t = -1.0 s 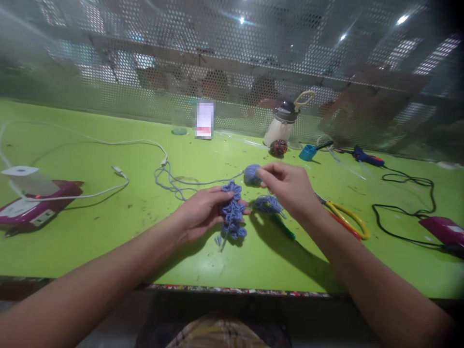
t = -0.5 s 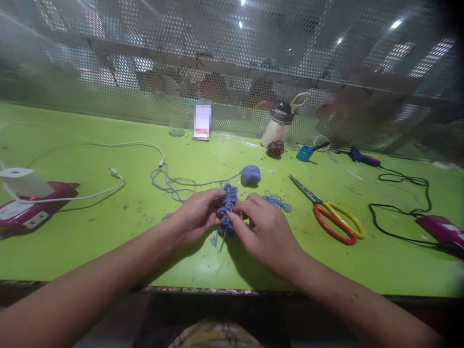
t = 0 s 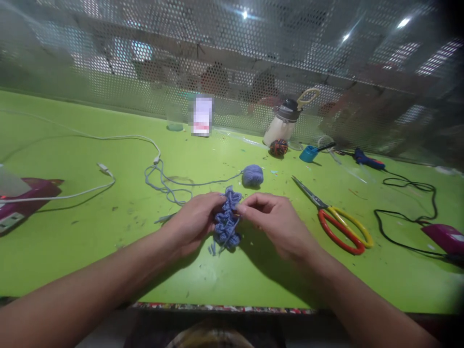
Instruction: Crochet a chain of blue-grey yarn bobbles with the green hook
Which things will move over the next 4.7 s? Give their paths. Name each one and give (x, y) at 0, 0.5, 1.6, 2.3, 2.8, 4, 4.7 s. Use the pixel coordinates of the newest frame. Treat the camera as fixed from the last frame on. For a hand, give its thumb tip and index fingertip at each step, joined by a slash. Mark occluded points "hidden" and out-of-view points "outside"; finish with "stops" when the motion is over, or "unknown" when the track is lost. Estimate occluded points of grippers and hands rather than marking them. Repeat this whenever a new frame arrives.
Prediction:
green crochet hook: hidden hidden (279, 228) (290, 228) (268, 222) (267, 224) (272, 223)
left hand: (231, 200)/(229, 206) (231, 199)/(229, 206) (233, 194)/(240, 203) unknown
right hand: (235, 208)/(239, 216) (239, 204)/(246, 219) (284, 233)/(285, 236) (297, 226)/(276, 211) (272, 235)/(255, 216) (265, 233)/(250, 218) (279, 232)/(259, 218)

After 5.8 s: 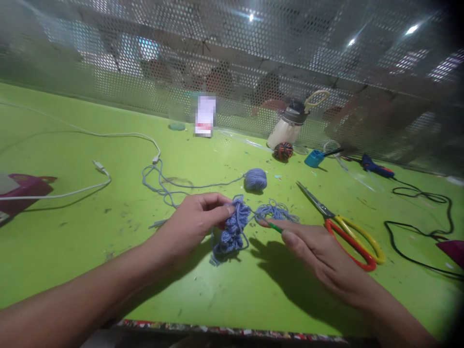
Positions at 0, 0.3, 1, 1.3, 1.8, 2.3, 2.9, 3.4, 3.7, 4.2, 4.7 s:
blue-grey crocheted bobble chain: (232, 228) (232, 229) (231, 232) (231, 233) (235, 235) (237, 231) (242, 229) (237, 231) (235, 235) stops
green crochet hook: (277, 229) (277, 230) (273, 236) (271, 236) (269, 237) (270, 238) (269, 237) (268, 232) (264, 231) (273, 229) (268, 231)
left hand: (241, 209)/(240, 213) (242, 211)/(238, 217) (244, 211)/(238, 218) (242, 213)/(238, 219) (241, 215)/(241, 219) (241, 216)/(241, 215) (243, 216)/(244, 211) (238, 220)/(239, 216) (242, 222)/(240, 208) (239, 227)/(241, 206) (237, 229)/(242, 209)
right hand: (280, 234)/(260, 229) (282, 240)/(265, 231) (281, 244)/(263, 235) (278, 245)/(262, 236) (276, 246)/(260, 235) (275, 247)/(259, 239) (276, 245)/(261, 237) (287, 242)/(268, 231) (277, 242)/(262, 232) (281, 240)/(266, 232) (280, 240)/(266, 232)

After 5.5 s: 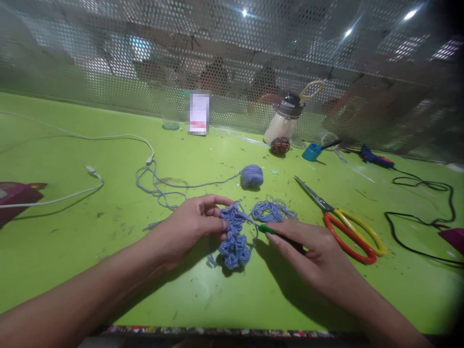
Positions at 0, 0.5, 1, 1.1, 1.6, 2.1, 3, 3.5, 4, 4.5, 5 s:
green crochet hook: (269, 230) (271, 227) (265, 236) (265, 235) (266, 235) (265, 235) (265, 236) stops
right hand: (273, 237)/(259, 231) (281, 235)/(267, 223) (279, 244)/(264, 233) (277, 242)/(264, 233) (278, 242)/(266, 234) (278, 242)/(265, 234) (278, 244)/(265, 235) (277, 245)/(268, 240) (277, 244)/(264, 239) (273, 242)/(269, 259) (269, 241)/(274, 264)

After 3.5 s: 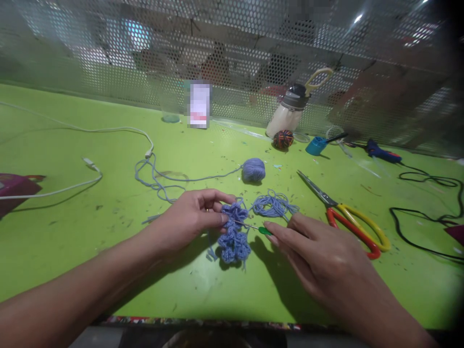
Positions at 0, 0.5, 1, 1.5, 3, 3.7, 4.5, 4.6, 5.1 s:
blue-grey crocheted bobble chain: (234, 233) (236, 232) (239, 231) (240, 231) (239, 228) (240, 230) (242, 237) (242, 239) (241, 243)
green crochet hook: (266, 231) (268, 230) (268, 233) (267, 233) (273, 227) (273, 229) (273, 234) (273, 234) (274, 238)
left hand: (235, 220)/(237, 205) (237, 221)/(238, 205) (237, 222)/(242, 203) (236, 222)/(241, 200) (238, 217)/(239, 208) (239, 224)/(243, 207) (241, 224)/(241, 210) (241, 225)/(241, 210) (242, 229)/(241, 215)
right hand: (278, 240)/(269, 234) (278, 239)/(265, 234) (275, 236)/(270, 254) (270, 235)/(275, 258) (286, 238)/(273, 228) (289, 237)/(277, 237) (290, 242)/(277, 239) (291, 242)/(277, 239) (293, 245)/(279, 241)

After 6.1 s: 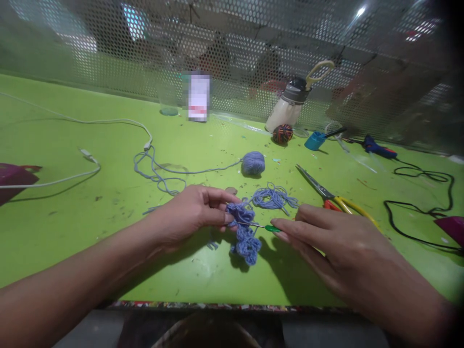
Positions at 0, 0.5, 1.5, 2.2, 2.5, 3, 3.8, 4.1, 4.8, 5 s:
blue-grey crocheted bobble chain: (244, 233) (244, 231) (244, 231) (246, 231) (246, 230) (242, 225) (229, 248) (230, 244) stops
green crochet hook: (273, 229) (274, 227) (272, 226) (269, 229) (265, 230) (264, 235) (253, 259) (254, 262) (251, 257) (249, 249)
left hand: (240, 221)/(243, 207) (242, 222)/(243, 205) (241, 225)/(242, 208) (241, 226)/(247, 211) (242, 223)/(246, 207) (242, 217)/(247, 202) (243, 223)/(241, 220) (245, 225)/(242, 223) (245, 217)/(239, 209) (241, 213)/(236, 206)
right hand: (288, 234)/(276, 233) (293, 235)/(289, 243) (282, 230)/(273, 237) (273, 229)/(283, 248) (270, 230)/(285, 252) (268, 226)/(264, 243) (252, 224)/(252, 236) (225, 193)/(242, 203) (259, 234)/(274, 258) (249, 227)/(256, 253)

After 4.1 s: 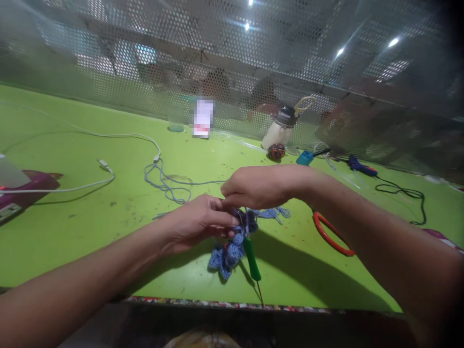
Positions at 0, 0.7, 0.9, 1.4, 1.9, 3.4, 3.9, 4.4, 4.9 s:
blue-grey crocheted bobble chain: (232, 244) (232, 242) (231, 243) (233, 238) (234, 240) (233, 252) (230, 240) (229, 231) (228, 229)
green crochet hook: (252, 258) (249, 254) (248, 248) (258, 238) (271, 237) (271, 249) (278, 242) (305, 224) (273, 214)
left hand: (244, 227)/(242, 226) (244, 221)/(239, 214) (241, 218)/(237, 212) (239, 220)/(238, 214) (238, 227)/(240, 220) (238, 239)/(244, 236) (233, 222)/(235, 219) (234, 212)/(233, 208) (235, 209)/(231, 207)
right hand: (227, 201)/(241, 210) (256, 234)/(268, 255) (248, 229)/(253, 252) (266, 237)/(264, 255) (277, 251)/(272, 257) (274, 251)/(281, 263) (275, 245)/(270, 239) (274, 215)/(272, 223) (252, 216)/(256, 225)

